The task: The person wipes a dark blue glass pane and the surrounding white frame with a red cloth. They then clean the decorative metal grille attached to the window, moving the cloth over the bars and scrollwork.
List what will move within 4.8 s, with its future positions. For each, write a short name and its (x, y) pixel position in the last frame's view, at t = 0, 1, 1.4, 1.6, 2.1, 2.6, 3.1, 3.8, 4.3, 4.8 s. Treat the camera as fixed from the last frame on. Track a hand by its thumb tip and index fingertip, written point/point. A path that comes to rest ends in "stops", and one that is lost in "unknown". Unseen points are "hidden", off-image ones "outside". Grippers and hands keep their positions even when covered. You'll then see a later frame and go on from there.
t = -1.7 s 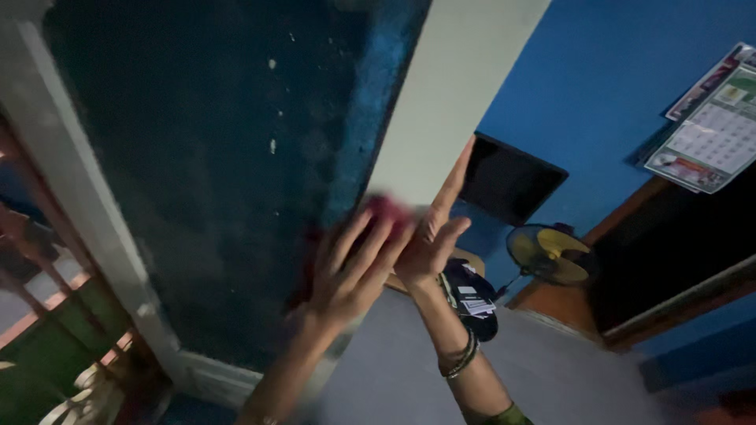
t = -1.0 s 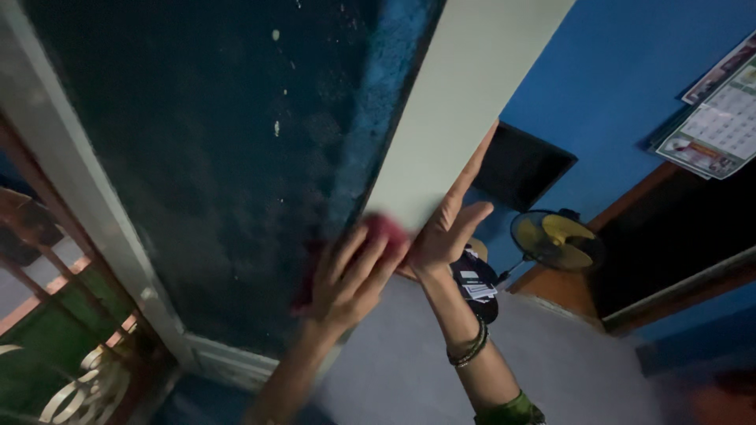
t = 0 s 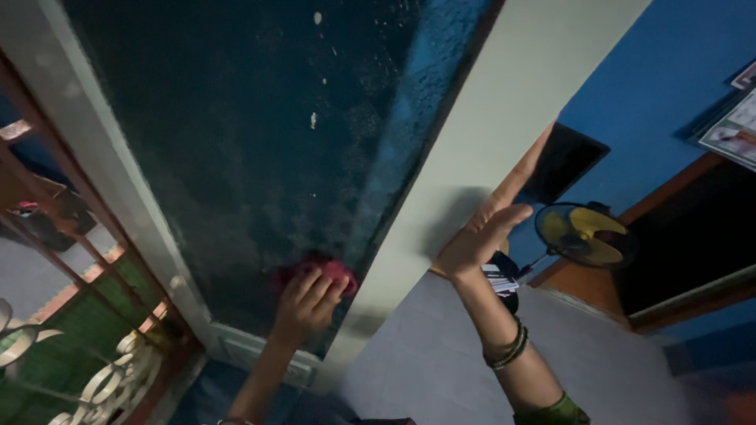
red cloth: (317, 276) (233, 183) (230, 181) (208, 188) (159, 132) (153, 152) (175, 229) (167, 213) (120, 169) (42, 69)
left hand: (339, 289)/(351, 274) (263, 221)/(241, 189) (257, 226)/(246, 192) (229, 225)/(213, 190) (191, 178)/(173, 132) (181, 186)/(161, 147) (202, 250)/(179, 222) (193, 232)/(169, 207) (152, 187)/(117, 158) (81, 89)/(15, 44)
right hand: (530, 219)/(544, 142) (381, 208)/(392, 163) (383, 204)/(389, 162) (383, 205)/(386, 165) (384, 203)/(383, 168) (387, 203)/(379, 167) (362, 203)/(351, 160) (240, 221)/(174, 162) (244, 226)/(180, 167) (245, 228)/(177, 167)

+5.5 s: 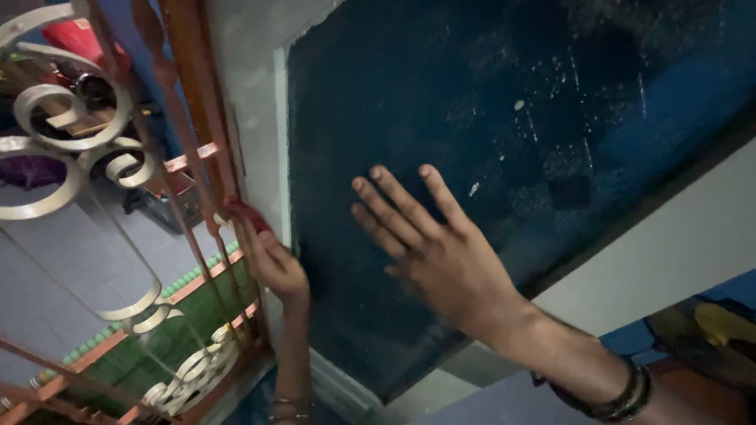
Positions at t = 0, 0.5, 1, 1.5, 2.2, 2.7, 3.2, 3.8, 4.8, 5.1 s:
red cloth: (249, 218) (252, 233) (263, 182) (270, 198) (270, 199) (259, 278) (256, 290) (277, 280) (345, 295) (338, 298)
left hand: (264, 231)/(242, 211) (266, 244)/(249, 225) (292, 214)/(278, 188) (288, 222)/(287, 199) (282, 227)/(286, 203) (274, 288)/(267, 275) (273, 300)/(257, 290) (295, 291)/(276, 278) (365, 311)/(350, 284) (362, 312)/(344, 289)
right hand: (385, 282)/(348, 209) (374, 280)/(345, 214) (372, 276)/(345, 210) (370, 284)/(339, 218) (372, 281)/(339, 217) (380, 292)/(343, 232) (387, 303)/(342, 242) (384, 355)/(357, 315) (413, 377)/(408, 358) (431, 383)/(431, 362)

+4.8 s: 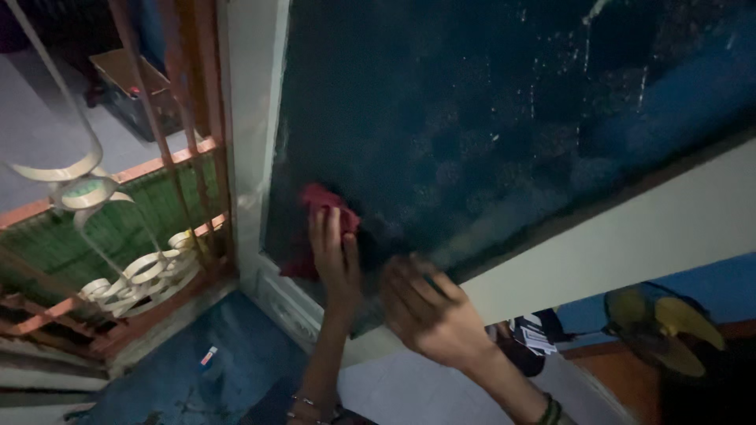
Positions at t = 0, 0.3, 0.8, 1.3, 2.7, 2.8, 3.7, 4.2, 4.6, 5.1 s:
red cloth: (327, 217) (319, 219) (324, 222) (321, 207) (348, 230) (386, 187) (424, 240) (420, 262) (373, 305) (438, 259)
left hand: (347, 236)/(334, 208) (344, 238)/(327, 212) (345, 238)/(327, 213) (338, 220)/(317, 192) (368, 261)/(389, 247) (411, 228)/(436, 207) (433, 273)/(465, 261) (432, 293)/(461, 281) (384, 325)/(405, 317) (477, 286)/(506, 258)
right hand: (391, 307)/(390, 286) (411, 318)/(414, 295) (413, 315)/(424, 288) (415, 322)/(430, 305) (443, 259)/(458, 228) (446, 265)/(474, 237) (469, 325)/(512, 289) (450, 327)/(500, 312) (448, 354)/(486, 323) (438, 361)/(476, 335)

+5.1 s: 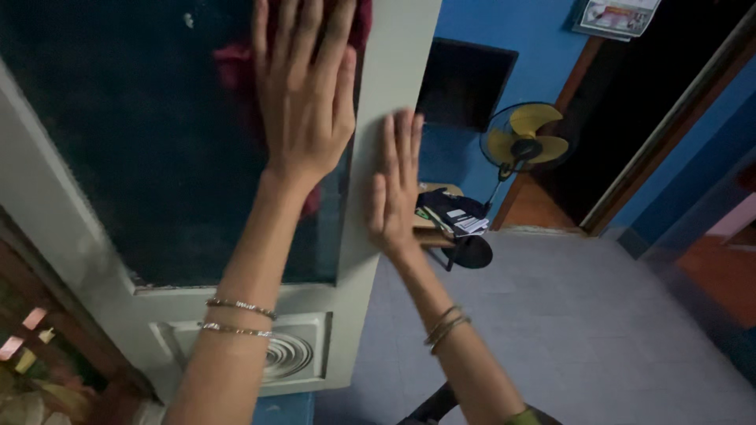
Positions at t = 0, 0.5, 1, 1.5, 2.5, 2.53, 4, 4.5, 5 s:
red cloth: (295, 59) (356, 182) (352, 172) (356, 148) (266, 295) (243, 294) (169, 288) (48, 182) (50, 206)
left hand: (350, 54)/outside (381, 196)/(398, 168) (381, 187)/(394, 154) (379, 171)/(396, 139) (269, 293)/(281, 281) (250, 290)/(259, 278) (176, 303)/(181, 280) outside outside
right hand: (381, 173)/(393, 121) (395, 239)/(404, 187) (353, 246)/(368, 214) (353, 260)/(368, 225) (342, 291)/(362, 244) (342, 291)/(363, 244) (158, 323)/(145, 283) (67, 202)/(26, 172) (62, 228)/outside

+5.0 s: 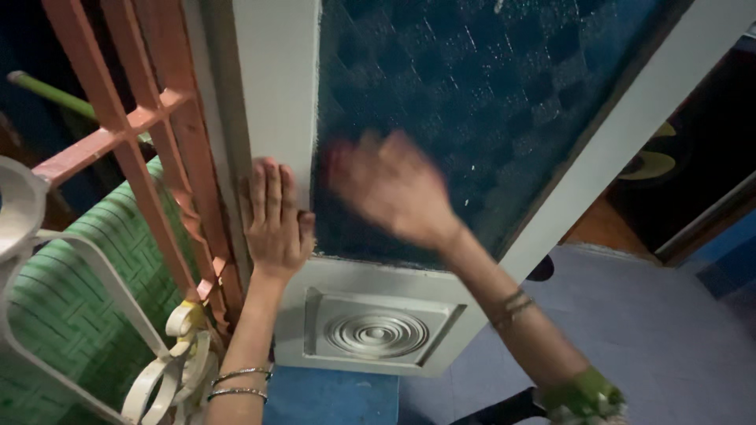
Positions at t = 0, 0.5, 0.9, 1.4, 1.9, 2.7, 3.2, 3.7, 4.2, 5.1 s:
red cloth: (378, 171) (370, 220) (362, 194) (425, 276) (437, 276) (384, 120) (315, 93) (303, 107) (296, 197) (338, 278)
left hand: (307, 213)/(284, 168) (301, 208)/(291, 166) (303, 211)/(291, 169) (304, 205)/(289, 164) (306, 206)/(294, 164) (302, 207)/(290, 168) (267, 199)/(270, 159) (243, 147)/(264, 93) (278, 148)/(280, 80) (319, 146)/(285, 82)
right hand: (371, 191)/(337, 176) (356, 244)/(332, 235) (347, 218)/(322, 196) (424, 294)/(398, 271) (439, 298)/(429, 272) (383, 147)/(371, 120) (331, 128)/(307, 87) (304, 157)/(276, 126) (296, 232)/(271, 218) (318, 305)/(289, 291)

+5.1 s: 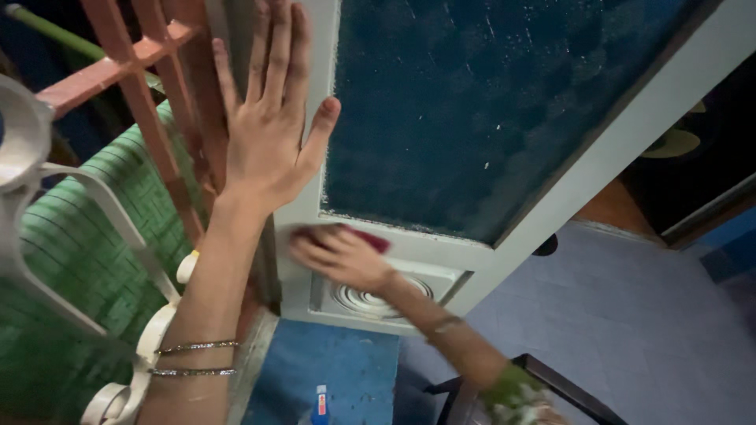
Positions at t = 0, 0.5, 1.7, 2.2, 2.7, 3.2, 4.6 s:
red cloth: (343, 240) (427, 273) (450, 317) (403, 291) (373, 240) (421, 251) (320, 262)
left hand: (335, 96)/(301, 17) (334, 163)/(302, 114) (401, 235)/(407, 204) (365, 225)/(362, 185) (336, 209)/(331, 169) (333, 209)/(329, 179) (327, 203)/(342, 176)
right hand: (322, 265)/(293, 249) (419, 288)/(402, 272) (449, 329)/(458, 298) (383, 309)/(371, 300) (351, 256)/(334, 242) (413, 250)/(413, 236) (325, 285)/(301, 267)

